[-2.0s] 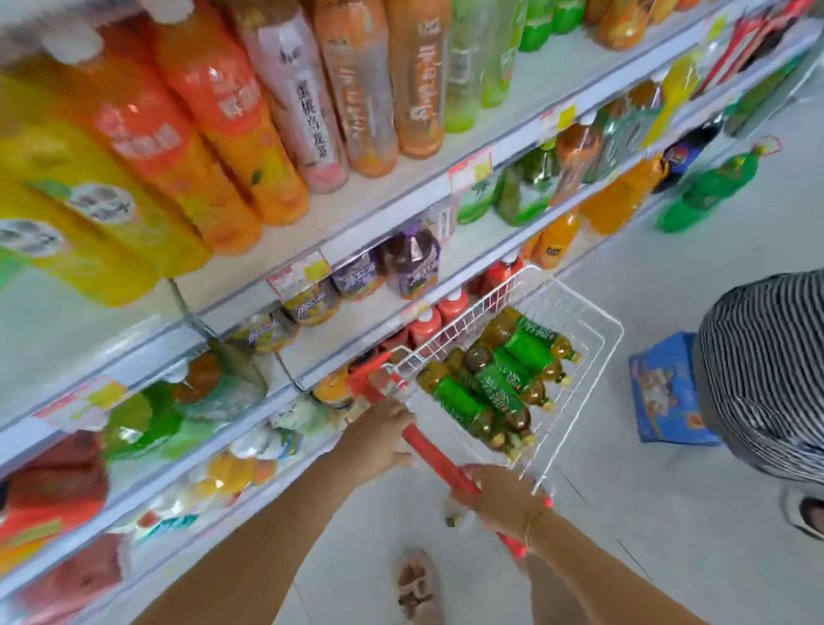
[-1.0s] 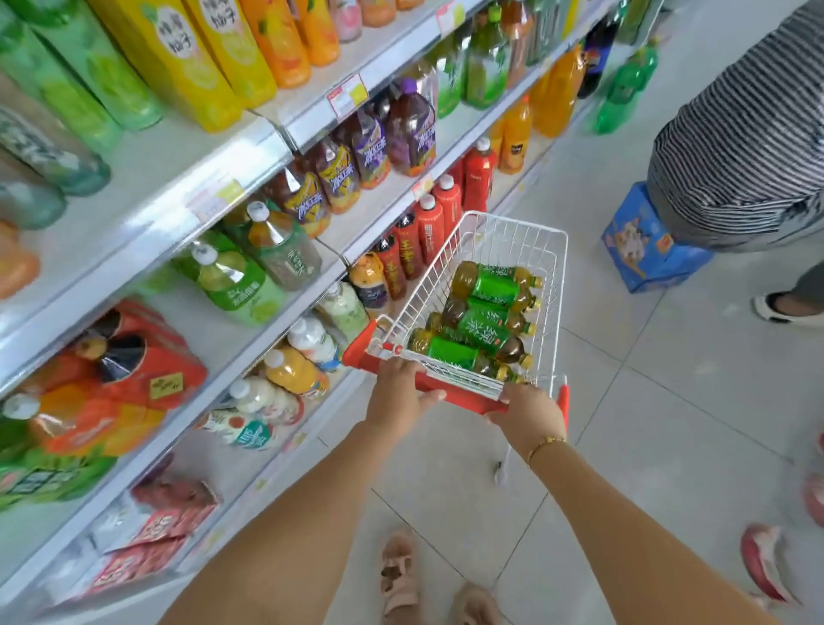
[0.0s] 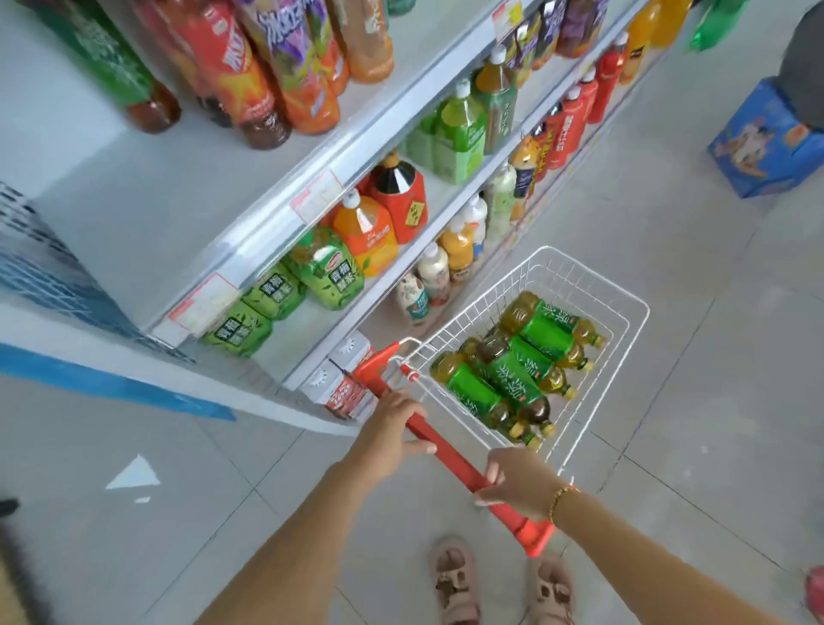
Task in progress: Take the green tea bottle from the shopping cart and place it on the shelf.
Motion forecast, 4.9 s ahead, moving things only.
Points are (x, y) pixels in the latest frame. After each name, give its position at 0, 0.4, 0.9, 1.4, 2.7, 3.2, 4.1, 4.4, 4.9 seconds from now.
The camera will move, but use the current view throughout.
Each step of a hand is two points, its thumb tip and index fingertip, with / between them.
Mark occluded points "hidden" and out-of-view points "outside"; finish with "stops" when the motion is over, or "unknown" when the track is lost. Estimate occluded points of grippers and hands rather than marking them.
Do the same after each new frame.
white wire shopping cart with red handle: (509, 374) (457, 414) (472, 402) stops
green tea bottle: (541, 335) (541, 335) (541, 335) (505, 332) (418, 319) (408, 339) (121, 129) (103, 147) (66, 151)
dark green tea bottle: (511, 381) (511, 381) (511, 381) (511, 381) (511, 381) (502, 385) (236, 68) (155, 91) (129, 116)
left hand: (438, 450)/(425, 419) (380, 499)/(371, 466) (447, 402)/(445, 378) (471, 379)/(470, 352) (435, 364)/(421, 355) (433, 379)/(413, 374) (212, 189)/(121, 140) (192, 201)/(133, 177) (140, 186)/(90, 192)
right hand: (471, 499)/(487, 484) (423, 536)/(435, 527) (549, 389)/(545, 382) (514, 389)/(523, 359) (464, 399)/(447, 406) (537, 403)/(518, 386) (277, 189)/(278, 128) (178, 171)/(196, 133) (158, 184)/(157, 130)

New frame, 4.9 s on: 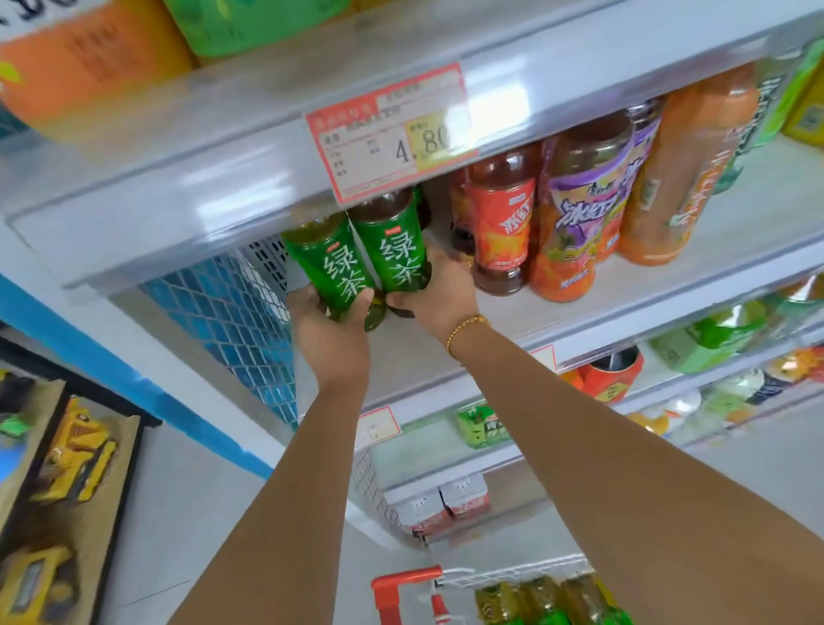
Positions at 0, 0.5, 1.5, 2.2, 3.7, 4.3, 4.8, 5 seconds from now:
green tea bottle: (332, 262) (324, 236) (313, 226) stops
dark green tea bottle: (393, 242) (374, 220) (357, 211) (375, 224) stops
green tea bottle: outside outside outside outside (560, 568) (544, 559) (540, 532) (531, 515)
green tea bottle: outside outside outside outside outside outside outside (641, 616)
left hand: (369, 295)/(330, 288) (343, 256)/(319, 260) (340, 247)/(330, 252) outside outside/(569, 578) (560, 611)/(543, 576) (552, 592)/(535, 550) (552, 581)/(522, 516)
right hand: (383, 298)/(407, 249) (368, 256)/(400, 236) (348, 233)/(380, 237) (617, 623)/outside outside outside outside (610, 603)/(680, 607)

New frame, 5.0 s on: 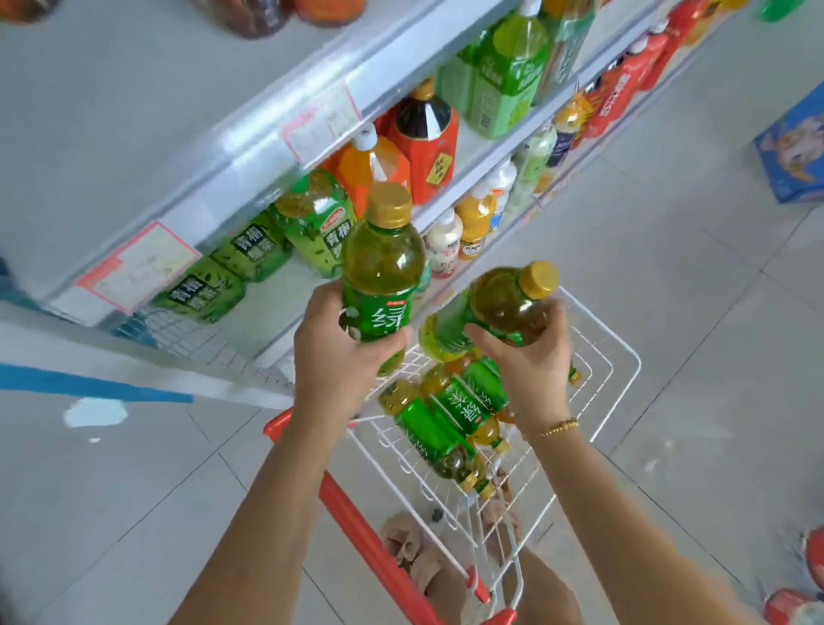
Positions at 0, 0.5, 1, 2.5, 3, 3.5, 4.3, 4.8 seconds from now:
green tea bottle: (381, 283) (30, 89) outside outside outside stops
green tea bottle: (487, 313) (161, 3) outside outside outside stops
green tea bottle: (426, 429) (426, 429) (426, 429) (426, 429) (426, 429) (438, 433) (454, 390) (429, 362)
left hand: (413, 329)/(373, 290) (185, 174)/(68, 118) (67, 67)/outside (68, 8)/outside (141, 126)/(171, 200) (415, 429)/(431, 400) (446, 411)/(438, 378) (435, 385)/(429, 369)
right hand: (467, 326)/(516, 301) (197, 127)/outside outside outside (170, 87)/(212, 104) (461, 471)/(476, 454) (504, 398)/(504, 398) (464, 472)/(480, 464)

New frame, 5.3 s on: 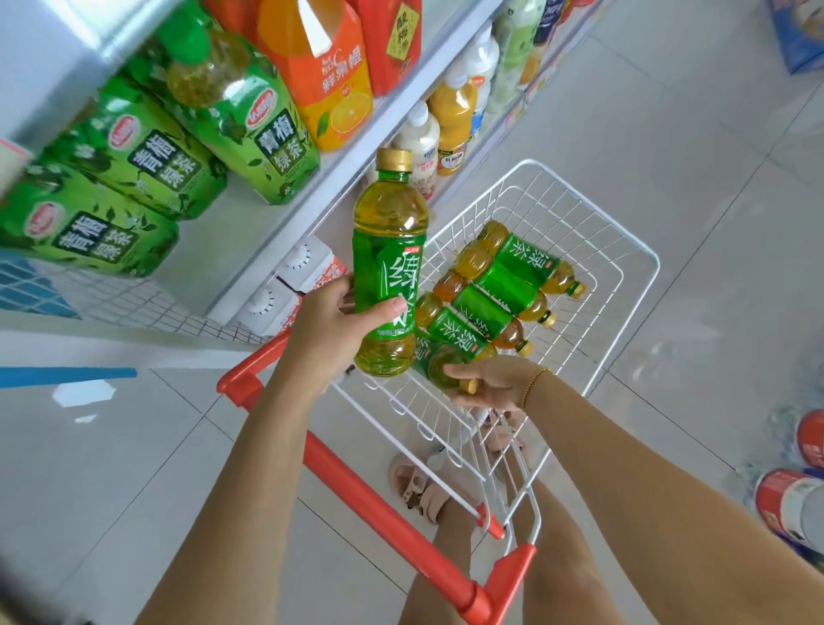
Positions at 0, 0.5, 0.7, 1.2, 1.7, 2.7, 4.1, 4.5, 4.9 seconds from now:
green tea bottle: (389, 264) (318, 229) (71, 85) hidden hidden outside outside outside hidden
green tea bottle: (444, 365) (447, 305) (487, 215) hidden hidden outside outside outside hidden
left hand: (409, 304)/(398, 286) (362, 291)/(339, 262) (230, 241)/(117, 158) unknown
right hand: (441, 370)/(446, 375) (457, 300)/(472, 282) (545, 231)/(567, 185) unknown

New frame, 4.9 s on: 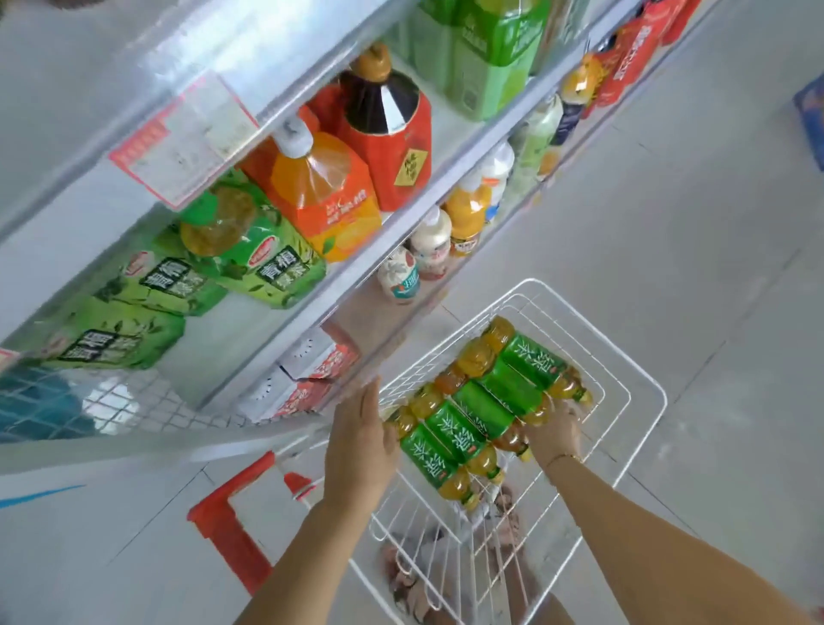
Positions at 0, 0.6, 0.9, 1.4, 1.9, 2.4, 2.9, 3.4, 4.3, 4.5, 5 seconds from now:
green tea bottle: (507, 384) (509, 386) (510, 388) (510, 393) (546, 474) (431, 447) (432, 445) (424, 427) hidden hidden outside
dark green tea bottle: (482, 408) (482, 408) (482, 408) (482, 408) (482, 408) (482, 408) (485, 413) (494, 387) hidden hidden outside
left hand: (389, 421)/(376, 376) (399, 427)/(398, 385) (401, 433)/(400, 390) (420, 426)/(404, 379) (532, 537)/(517, 459) (447, 485)/(423, 449) (441, 488)/(421, 449) (440, 474)/(417, 438) unknown
right hand: (522, 429)/(550, 399) (521, 433)/(557, 400) (516, 430)/(549, 400) (521, 432)/(545, 416) (565, 481)/(566, 454) (508, 414)/(518, 412) (496, 460)/(520, 431) (518, 388)/(535, 384) unknown

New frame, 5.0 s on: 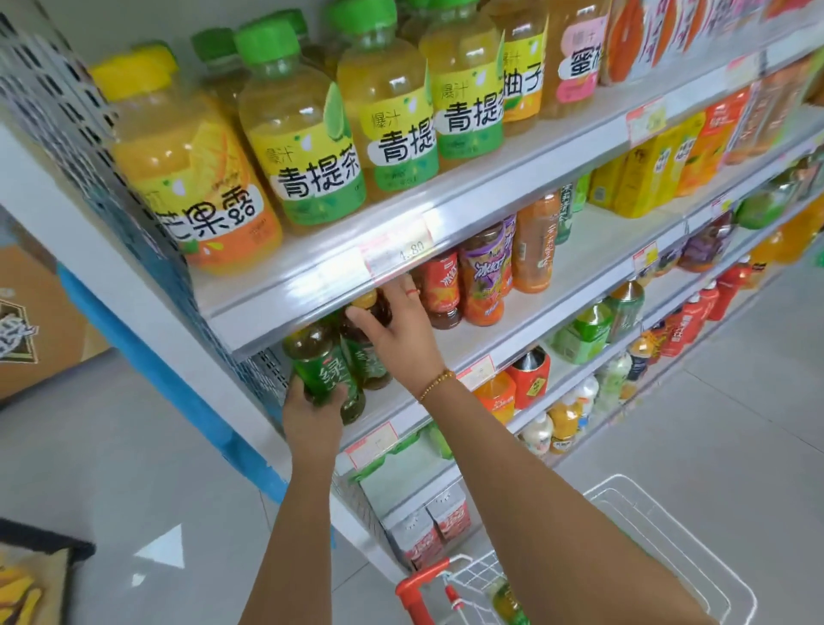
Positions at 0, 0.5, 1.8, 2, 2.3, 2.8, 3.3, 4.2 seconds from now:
green tea bottle: (324, 367) (315, 363) (325, 337) stops
dark green tea bottle: (364, 345) (360, 338) (358, 315) stops
green tea bottle: (567, 611) (567, 611) (567, 611) (567, 611) (567, 611) (555, 614) (590, 614) (539, 567)
green tea bottle: (511, 606) (511, 606) (511, 606) (511, 606) (511, 606) (511, 606) (511, 606) outside
left hand: (345, 387)/(317, 366) (340, 383)/(312, 380) (342, 369)/(328, 369) (445, 451)/(444, 482) (558, 570)/(552, 569) (536, 624)/(530, 605) outside/(576, 593) (540, 597)/(522, 558)
right hand: (350, 308)/(363, 282) (342, 345)/(371, 305) (381, 339)/(389, 338) (474, 412)/(485, 421) (602, 602)/(609, 601) outside outside/(596, 587) outside

